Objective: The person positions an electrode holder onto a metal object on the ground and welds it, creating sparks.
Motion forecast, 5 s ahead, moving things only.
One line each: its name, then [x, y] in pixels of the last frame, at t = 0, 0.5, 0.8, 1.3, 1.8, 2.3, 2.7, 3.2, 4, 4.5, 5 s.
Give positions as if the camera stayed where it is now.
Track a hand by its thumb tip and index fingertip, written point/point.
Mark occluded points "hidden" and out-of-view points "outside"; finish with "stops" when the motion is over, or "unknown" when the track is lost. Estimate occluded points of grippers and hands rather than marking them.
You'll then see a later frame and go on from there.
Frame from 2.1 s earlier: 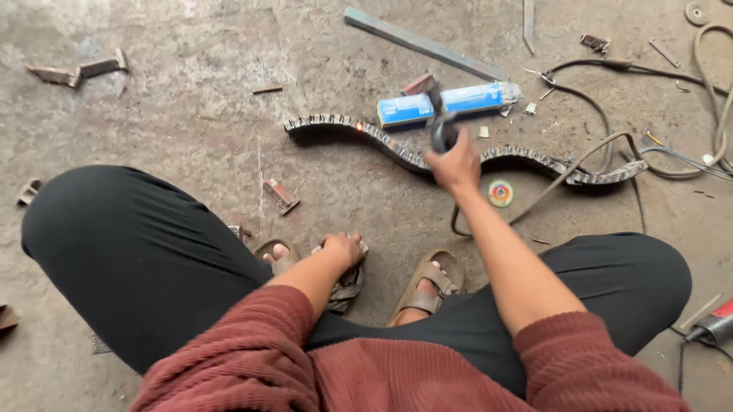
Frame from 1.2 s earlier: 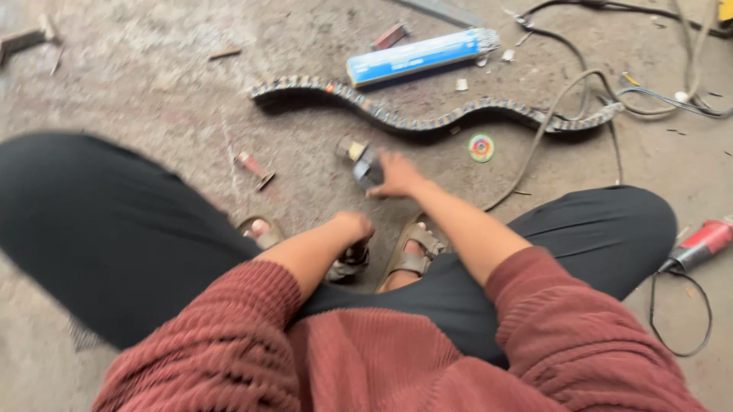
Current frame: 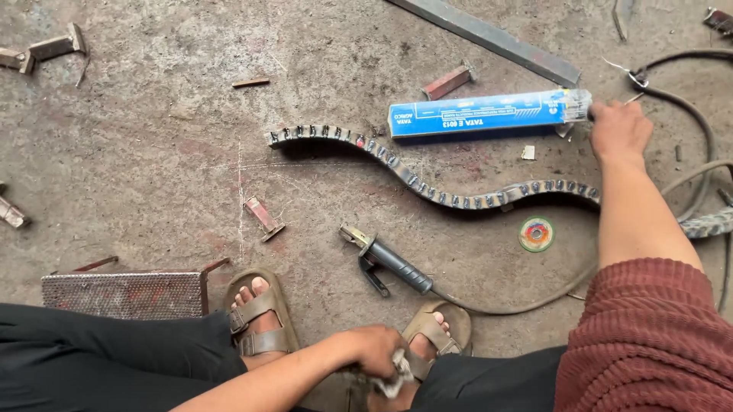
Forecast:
crumpled dirty work glove: [393, 372] [361, 334] [388, 398] [385, 360] outside outside [346, 272] [367, 281] [421, 305] outside outside
thin welding rod: hidden [597, 139] [622, 148] [695, 166] hidden hidden hidden outside stops
left hand: [392, 387]/[404, 367] [365, 351]/[374, 326] [390, 409]/[398, 389] [415, 384]/[402, 363] outside outside [356, 270]/[371, 254] [277, 132]/[279, 108] [444, 319]/[480, 300] outside outside/[448, 403]
right hand: [606, 121]/[595, 119] [653, 139]/[641, 137] [662, 144]/[655, 139] [729, 228]/[731, 222] outside outside outside outside outside [721, 287]/[728, 284] [660, 210]/[664, 202]

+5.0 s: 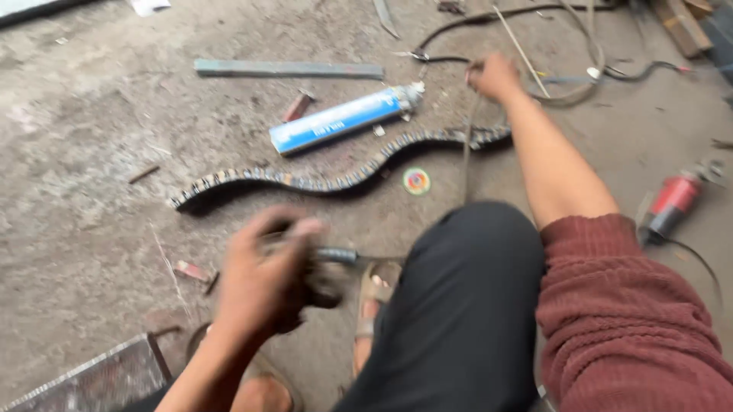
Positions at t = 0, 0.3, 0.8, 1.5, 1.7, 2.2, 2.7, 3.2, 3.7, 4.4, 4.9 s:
black electrode holder: [332, 255] [332, 255] [332, 255] [332, 255] [332, 255] [332, 255] [332, 255] [275, 188] [200, 225] [196, 221] [308, 137]
crumpled dirty work glove: [304, 269] [343, 306] [361, 293] [359, 305] [362, 308] [236, 185] [165, 179] [122, 190] [97, 170] [92, 176] [165, 208]
thin welding rod: hidden hidden [423, 85] [474, 77] [479, 69] [345, 158] [153, 125] [107, 194] [90, 186] [93, 178] [261, 66]
left hand: [320, 243]/[319, 246] [360, 303]/[356, 292] [368, 311]/[381, 278] [370, 322]/[386, 294] [366, 319]/[381, 292] [271, 217]/[236, 166] [172, 159]/[163, 149] [156, 180]/[168, 157] [102, 179]/[122, 155] [117, 168]/[134, 145] [188, 219]/[167, 211]
right hand: [466, 78]/[467, 72] [423, 91]/[425, 83] [427, 81]/[427, 78] [521, 34]/[507, 37] [512, 27]/[502, 31] [356, 104]/[362, 120] [266, 162]/[266, 121] [292, 202]/[304, 161] [248, 201]/[244, 180] [236, 203]/[240, 176] [311, 118]/[334, 89]

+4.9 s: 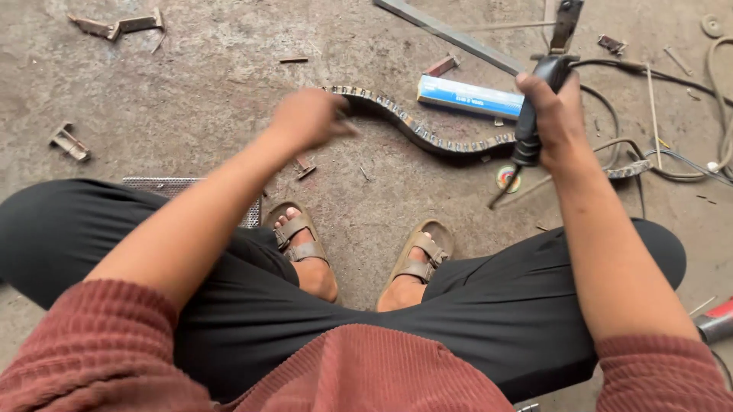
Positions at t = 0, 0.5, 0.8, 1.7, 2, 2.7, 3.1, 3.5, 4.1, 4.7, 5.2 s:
black electrode holder: [547, 82] [449, 111] [444, 111] [445, 110] [444, 112] [458, 96] [458, 108] [464, 108] [459, 99] stops
crumpled dirty work glove: [338, 117] [395, 195] [403, 188] [402, 185] [401, 188] [416, 180] [414, 185] [423, 189] stops
thin welding rod: [493, 26] [408, 79] [406, 83] [404, 84] [407, 82] [416, 79] [414, 84] stops
left hand: [352, 134]/[335, 121] [427, 181]/[428, 153] [432, 169]/[432, 141] [432, 169]/[433, 151] [431, 169]/[433, 147] [439, 160]/[434, 137] [438, 160]/[431, 132] [448, 159]/[443, 130] [443, 155]/[446, 135] [443, 159]/[445, 139] [443, 159]/[446, 148]
right hand: [516, 83]/[535, 71] [423, 146]/[459, 113] [423, 148]/[456, 98] [423, 148]/[447, 105] [423, 146]/[449, 107] [429, 125]/[477, 65] [430, 135]/[483, 69] [442, 131]/[494, 67] [436, 131]/[483, 57] [435, 134]/[476, 61] [436, 135]/[475, 64]

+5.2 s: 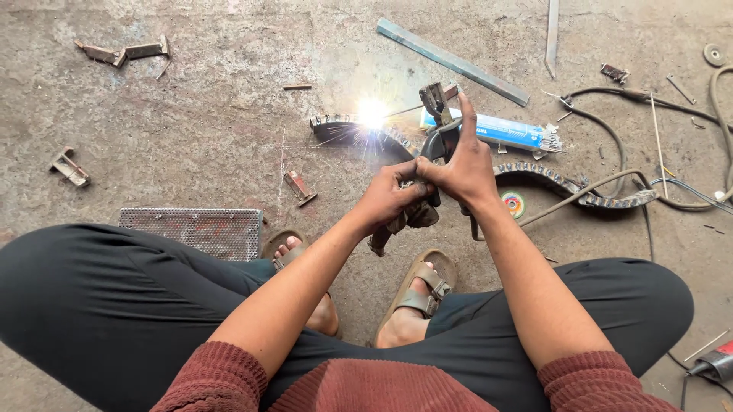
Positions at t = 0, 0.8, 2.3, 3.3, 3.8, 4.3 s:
black electrode holder: [440, 137] [439, 134] [438, 147] [448, 154] [438, 139] [435, 138]
crumpled dirty work glove: [405, 219] [405, 216] [412, 223] [419, 227] [404, 218] [402, 217]
left hand: [429, 189]/[434, 176] [428, 186]/[430, 165] [426, 197]/[431, 190] [432, 206]/[436, 191] [425, 187]/[433, 181] [422, 187]/[430, 178]
right hand: [422, 163]/[465, 91] [419, 160]/[466, 91] [413, 170]/[459, 104] [428, 178]/[470, 108] [420, 168]/[464, 94] [416, 166]/[460, 92]

